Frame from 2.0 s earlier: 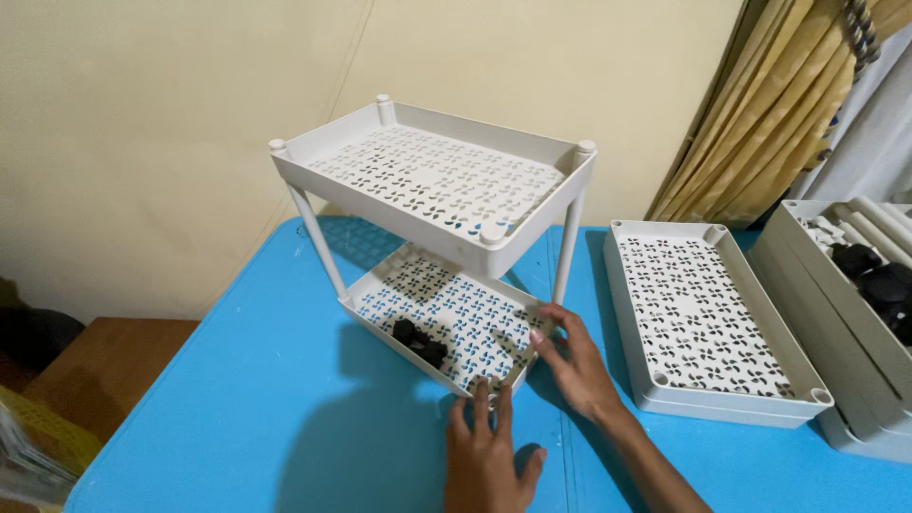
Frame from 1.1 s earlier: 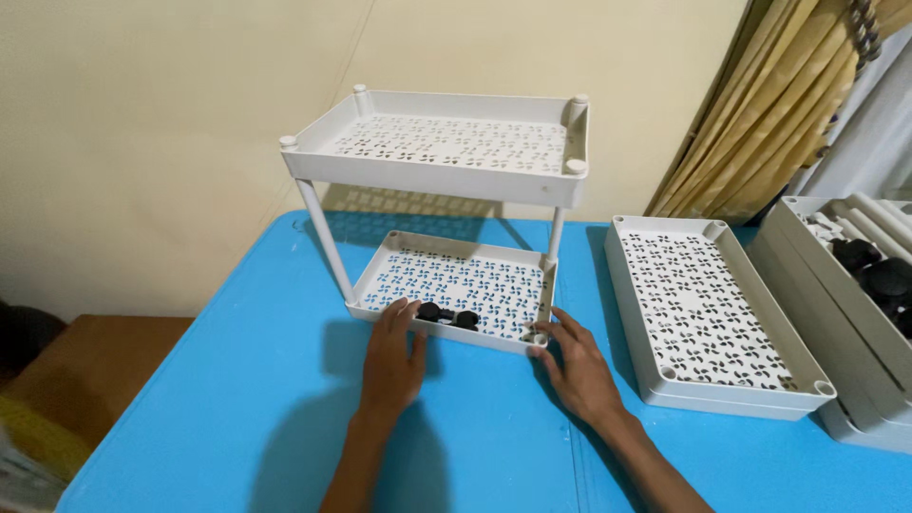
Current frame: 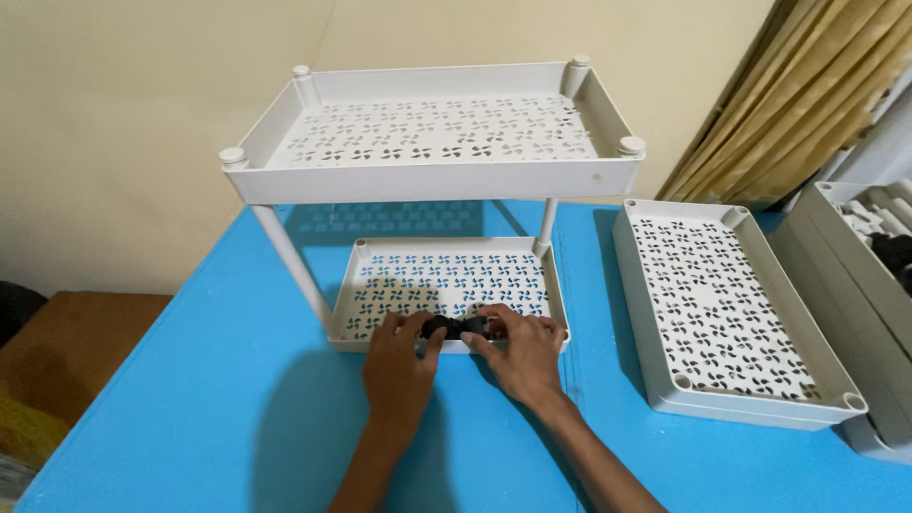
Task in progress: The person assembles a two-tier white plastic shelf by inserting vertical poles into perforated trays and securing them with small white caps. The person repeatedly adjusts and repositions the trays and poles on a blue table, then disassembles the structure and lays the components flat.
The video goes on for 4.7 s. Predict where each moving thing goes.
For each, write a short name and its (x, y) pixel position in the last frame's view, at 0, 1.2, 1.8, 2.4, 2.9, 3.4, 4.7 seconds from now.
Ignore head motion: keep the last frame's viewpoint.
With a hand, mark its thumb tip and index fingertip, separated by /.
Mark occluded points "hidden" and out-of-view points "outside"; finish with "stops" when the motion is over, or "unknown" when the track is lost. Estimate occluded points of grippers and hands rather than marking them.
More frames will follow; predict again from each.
white perforated tray with corner caps: (435, 134) (435, 134) (435, 134) (435, 134) (435, 134) (435, 134) (408, 142)
white perforated tray: (450, 294) (450, 294) (450, 294) (450, 294) (450, 294) (450, 294) (428, 303)
white plastic pole: (294, 266) (294, 266) (294, 266) (294, 266) (294, 266) (294, 266) (293, 316)
white plastic pole: (547, 224) (547, 224) (547, 224) (547, 224) (547, 224) (547, 224) (482, 208)
black caster wheel: (437, 328) outside outside hidden hidden hidden hidden
black caster wheel: (476, 326) outside outside outside hidden hidden hidden
left hand: (441, 333)/(428, 322) (716, 391)/(701, 344) outside outside (768, 341)/(774, 281) (360, 321)/(347, 318) (328, 339)/(359, 361)
right hand: (466, 341)/(482, 320) (845, 394)/(883, 365) outside outside (875, 377)/(895, 367) (526, 383)/(532, 360) (422, 398)/(432, 326)

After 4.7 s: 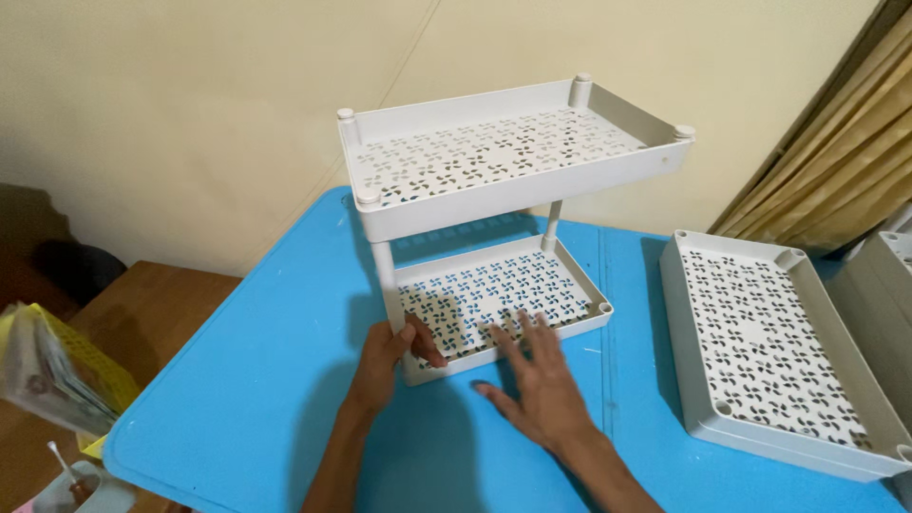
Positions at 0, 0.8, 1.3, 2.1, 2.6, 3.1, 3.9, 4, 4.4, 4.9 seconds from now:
white perforated tray with corner caps: (499, 154) (504, 159) (510, 150) (499, 148) (509, 141) (531, 143) (516, 140) (517, 144) (535, 155) (528, 154)
white perforated tray: (492, 304) (493, 307) (496, 306) (499, 313) (503, 311) (517, 318) (511, 314) (510, 317) (519, 316) (511, 310)
white plastic pole: (390, 296) (408, 306) (410, 297) (411, 307) (404, 285) (406, 284) (402, 280) (399, 284) (414, 301) (422, 298)
white plastic pole: (553, 221) (544, 228) (552, 225) (546, 221) (560, 213) (587, 220) (578, 213) (578, 218) (584, 227) (567, 225)
left hand: (407, 323)/(428, 348) (396, 317)/(416, 364) (412, 318)/(428, 353) (396, 319)/(413, 370) (404, 307)/(420, 349) (394, 298)/(427, 342) (410, 310)/(425, 354) (409, 312)/(426, 353) (409, 315)/(436, 355) (421, 327)/(428, 369)
right hand: (480, 390)/(495, 325) (458, 384)/(467, 368) (455, 384)/(460, 366) (458, 400)/(472, 373) (452, 395)/(469, 369) (452, 393)/(471, 371) (452, 395)/(468, 366) (449, 396)/(464, 369) (456, 398)/(472, 370) (463, 398)/(478, 368)

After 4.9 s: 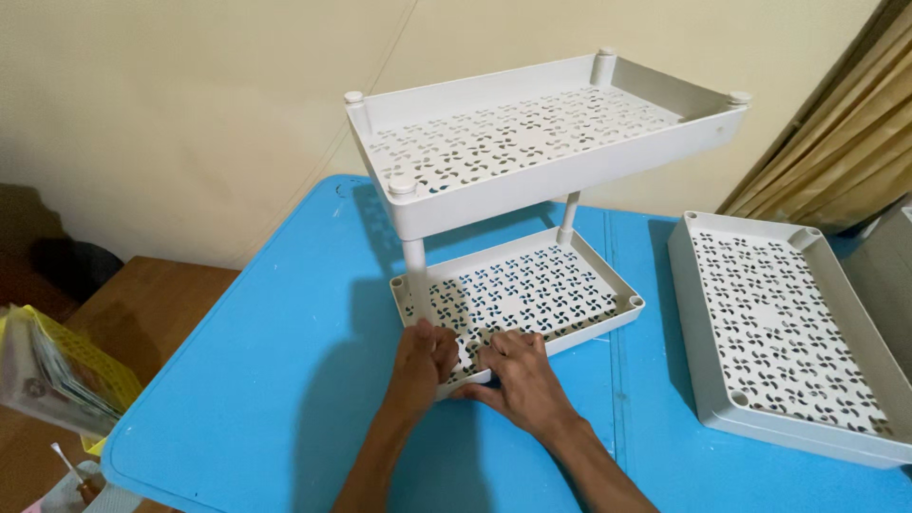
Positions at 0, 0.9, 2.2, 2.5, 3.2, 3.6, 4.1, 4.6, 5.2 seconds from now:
white perforated tray with corner caps: (527, 140) (523, 150) (523, 143) (524, 144) (524, 131) (521, 129) (515, 136) (500, 136) (508, 139)
white plastic pole: (420, 296) (412, 317) (418, 309) (423, 312) (399, 290) (409, 297) (405, 318) (400, 322) (423, 376)
left hand: (420, 326)/(428, 369) (401, 335)/(451, 366) (384, 324)/(442, 357) (406, 313)/(425, 364) (397, 300)/(415, 351) (408, 307)/(434, 336) (415, 329)/(428, 341) (404, 296)/(419, 302) (383, 319)/(421, 362)
right hand: (466, 398)/(481, 365) (462, 401)/(477, 372) (465, 394)/(479, 369) (464, 400)/(485, 374) (463, 398)/(479, 364) (458, 395)/(480, 365) (457, 260)/(482, 195) (465, 238)/(452, 189) (473, 232)/(468, 178)

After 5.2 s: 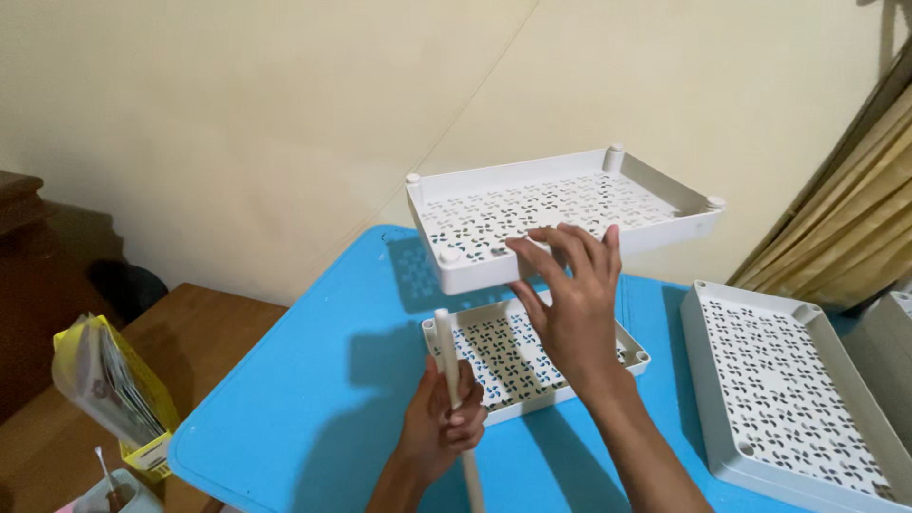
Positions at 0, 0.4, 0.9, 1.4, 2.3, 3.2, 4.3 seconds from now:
white perforated tray with corner caps: (549, 218) (548, 219) (572, 222) (572, 222) (572, 222) (580, 228) (489, 215)
white perforated tray: (527, 356) (527, 356) (527, 356) (527, 356) (527, 356) (532, 353) (476, 352)
white plastic pole: (459, 406) (469, 408) (579, 409) (829, 451) outside outside hidden
white plastic pole: hidden hidden (594, 269) (594, 269) (594, 269) (598, 276) (588, 303)
left hand: (428, 353)/(458, 394) (442, 363)/(474, 372) (555, 361)/(567, 366) (745, 421)/(755, 419) outside/(787, 486) (574, 428)/(554, 385) (417, 363)/(430, 327)
right hand: (513, 285)/(514, 243) (513, 300)/(514, 250) (592, 438)/(613, 401) outside outside (646, 417)/(657, 369) (483, 492)/(496, 429)

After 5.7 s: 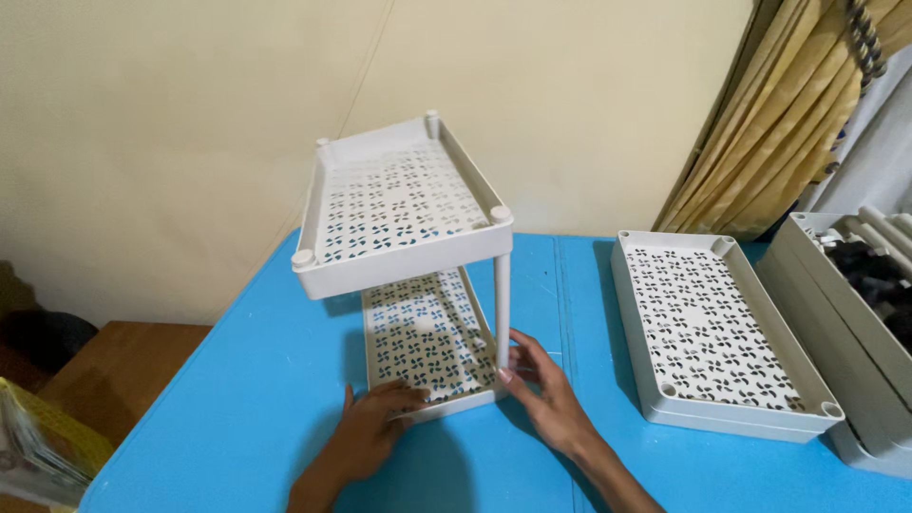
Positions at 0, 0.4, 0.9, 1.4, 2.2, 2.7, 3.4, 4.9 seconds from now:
white perforated tray with corner caps: (399, 204) (412, 195) (402, 194) (400, 199) (373, 219) (381, 213) (337, 241) (325, 298)
white perforated tray: (425, 331) (432, 329) (431, 348) (437, 343) (460, 328) (467, 327) (519, 314) (479, 306)
white plastic pole: (503, 311) (502, 321) (495, 320) (502, 319) (498, 312) (483, 336) (477, 323) (515, 307)
left hand: (405, 420)/(426, 400) (415, 378)/(412, 347) (446, 274)/(438, 224) (469, 272)/(421, 255) (477, 268)/(429, 260) (450, 293)/(398, 278) (441, 280)/(380, 291) (395, 352)/(354, 351)
right hand: (500, 371)/(504, 331) (513, 339)/(487, 330) (507, 275)/(459, 289) (510, 268)/(496, 312) (493, 266)/(480, 303) (499, 281)/(478, 338) (476, 274)/(468, 324) (489, 294)/(500, 321)

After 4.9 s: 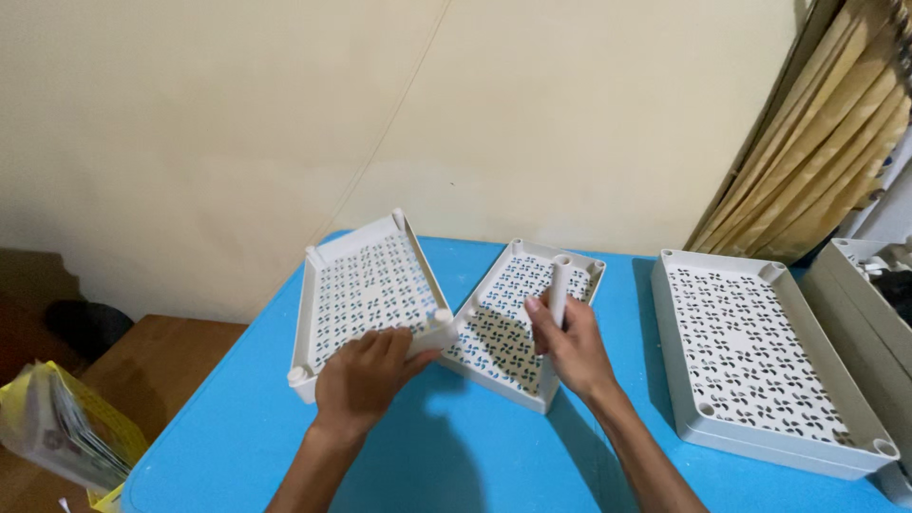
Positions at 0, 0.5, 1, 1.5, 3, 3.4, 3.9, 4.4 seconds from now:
white perforated tray with corner caps: (370, 296) (369, 339) stops
white perforated tray: (520, 316) (529, 316) (528, 320) (525, 318) (524, 322) (534, 320) (543, 321) (536, 321)
white plastic pole: (554, 321) (581, 316) (555, 333) (550, 333) (541, 345) (519, 331) (516, 327) (527, 345)
left hand: (435, 354)/(396, 349) (425, 412)/(401, 402) (507, 401)/(471, 356) (585, 360)/(575, 383) (521, 355)/(536, 396) (519, 348)/(523, 386) (524, 341)/(533, 377) (500, 341)/(532, 404)
right hand: (531, 305)/(539, 333) (561, 340)/(561, 370) (565, 343)/(534, 342) (558, 414)/(556, 377) (538, 425)/(541, 390) stops

